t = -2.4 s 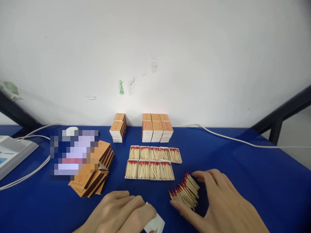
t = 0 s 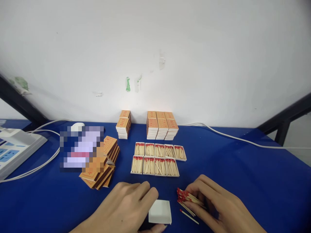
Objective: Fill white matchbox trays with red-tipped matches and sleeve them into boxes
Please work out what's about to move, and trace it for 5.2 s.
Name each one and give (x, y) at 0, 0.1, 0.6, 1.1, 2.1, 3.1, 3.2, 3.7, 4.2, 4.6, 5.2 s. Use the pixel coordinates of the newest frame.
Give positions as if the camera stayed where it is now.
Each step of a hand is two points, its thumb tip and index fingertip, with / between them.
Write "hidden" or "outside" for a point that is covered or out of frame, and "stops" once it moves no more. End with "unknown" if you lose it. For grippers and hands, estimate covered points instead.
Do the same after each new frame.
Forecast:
white matchbox tray: (160, 212) (160, 211) (160, 210) (159, 209) (160, 207) (158, 206) (158, 207) (157, 204) (158, 199) stops
bunch of red-tipped matches: (190, 198) (190, 197) (196, 194) (167, 205) (160, 208) (156, 207) (158, 207) (157, 204) (158, 199) stops
small bunch of red-tipped matches: hidden hidden (187, 204) (187, 204) (187, 204) (187, 204) (187, 204) (187, 204) (187, 201) (186, 205) (183, 195)
left hand: (156, 220)/(153, 209) (156, 219)/(152, 209) (158, 218)/(153, 208) (155, 216)/(149, 208) (154, 220)/(151, 204) (155, 224)/(151, 205) (154, 225)/(149, 206) (154, 211)/(148, 203) (154, 209)/(150, 200) (153, 213)/(150, 196) (154, 213)/(151, 197)
right hand: (184, 195)/(186, 204) (184, 194)/(186, 204) (186, 191)/(189, 201) (168, 206)/(164, 209) (168, 212)/(165, 219) (162, 210)/(165, 218) (166, 206)/(166, 213) (189, 186)/(190, 180) (183, 192)/(185, 200) (185, 204)/(187, 211) (179, 193)/(182, 203)

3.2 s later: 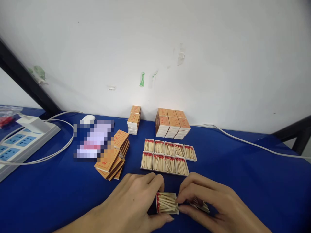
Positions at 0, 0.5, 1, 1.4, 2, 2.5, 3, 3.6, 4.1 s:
white matchbox tray: (167, 203) (167, 200) (167, 196) (166, 196) (166, 196) (165, 197) (166, 197) (167, 195) (165, 192)
bunch of red-tipped matches: (167, 203) (167, 200) (167, 196) (166, 196) (166, 196) hidden hidden hidden hidden
small bunch of red-tipped matches: (199, 205) (199, 205) (198, 200) (197, 203) (195, 194) (165, 194) (166, 196) (167, 193) (165, 190)
left hand: (163, 219)/(159, 200) (162, 206)/(158, 198) (162, 205)/(159, 195) (161, 208)/(160, 192) (162, 208)/(160, 193) (162, 206)/(160, 194) (161, 209)/(158, 197) (163, 201)/(163, 196) (161, 198)/(162, 185)
right hand: (176, 202)/(177, 209) (200, 186)/(199, 179) (194, 191)/(194, 199) (195, 203)/(197, 210) (190, 191)/(192, 201) (165, 193)/(163, 199) (168, 191)/(167, 195) (171, 187)/(169, 193) (171, 189)/(168, 195)

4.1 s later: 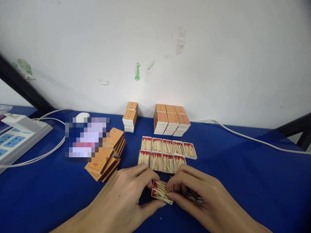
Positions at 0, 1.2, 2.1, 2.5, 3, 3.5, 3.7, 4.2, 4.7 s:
white matchbox tray: (163, 192) (169, 195) (168, 195) (169, 195) (168, 195) (168, 196) (168, 196) (169, 197) (167, 205)
small bunch of red-tipped matches: (162, 192) (168, 195) (167, 194) (167, 195) (167, 195) (166, 195) (166, 195) (169, 196) (167, 204)
single matchstick: hidden hidden (173, 178) (173, 178) (173, 178) (173, 178) (173, 178) (173, 178) (171, 184)
left hand: (158, 199)/(160, 186) (159, 203)/(168, 190) (161, 204)/(166, 187) (160, 205)/(164, 197) (159, 203)/(163, 195) (161, 204)/(161, 201) (161, 204)/(161, 201) (160, 204)/(163, 198) (153, 214)/(164, 199)
right hand: (169, 190)/(166, 196) (168, 188)/(169, 197) (172, 197)/(175, 204) (170, 188)/(169, 195) (167, 193)/(168, 198) (168, 194)/(172, 203) (169, 195)/(172, 203) (175, 185)/(177, 195) (181, 185)/(178, 193)

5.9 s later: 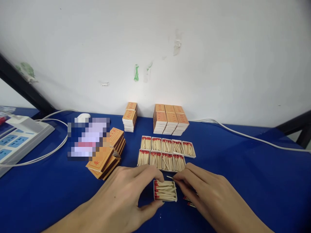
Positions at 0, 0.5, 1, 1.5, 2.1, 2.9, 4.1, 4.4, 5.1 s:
single matchstick: (171, 178) (171, 180) (171, 180) (171, 180) (173, 181) (166, 187) (166, 186) hidden hidden
left hand: (154, 197)/(163, 183) (153, 200)/(164, 187) (152, 199)/(162, 187) (153, 199)/(160, 193) (152, 197)/(160, 187) (174, 199)/(177, 178) (160, 187)/(157, 198) (160, 195)/(157, 180) (152, 197)/(155, 187)
right hand: (184, 176)/(179, 187) (181, 176)/(177, 186) (174, 187)/(174, 194) (179, 180)/(183, 192) (180, 177)/(180, 185) (175, 185)/(174, 193) (178, 183)/(175, 190) (174, 183)/(172, 192) (191, 191)/(191, 191)

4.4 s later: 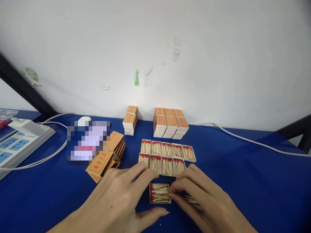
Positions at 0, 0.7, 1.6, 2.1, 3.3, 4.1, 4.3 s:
left hand: (159, 201)/(157, 186) (151, 203)/(155, 193) (153, 204)/(155, 193) (155, 203)/(154, 195) (156, 207)/(151, 195) (154, 203)/(151, 196) (154, 198)/(156, 200)
right hand: (173, 189)/(171, 198) (191, 197)/(191, 197) (175, 189)/(175, 199) (165, 189)/(165, 202) (171, 191)/(166, 198) (169, 190)/(164, 196) (169, 189)/(164, 196)

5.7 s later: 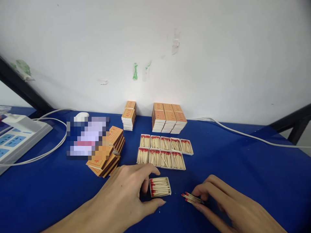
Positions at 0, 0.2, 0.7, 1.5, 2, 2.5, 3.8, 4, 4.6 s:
few red-tipped matches: (192, 198) (187, 197) (183, 190) (185, 189) (171, 177) (168, 185) (163, 183) (162, 179) (156, 166)
left hand: (158, 201)/(160, 177) (156, 199)/(159, 187) (157, 203)/(158, 189) (161, 202)/(159, 178) (178, 209)/(177, 196) (189, 206)/(179, 214) (174, 191)/(167, 214) (173, 184)/(166, 206) (160, 164)/(159, 185)
right hand: (194, 200)/(195, 202) (189, 195)/(190, 205) (185, 188)/(190, 199) (189, 188)/(190, 198) (164, 183)/(170, 189) (156, 196)/(166, 198) (158, 177)/(160, 182) (155, 175)/(161, 181) (154, 163)/(160, 168)

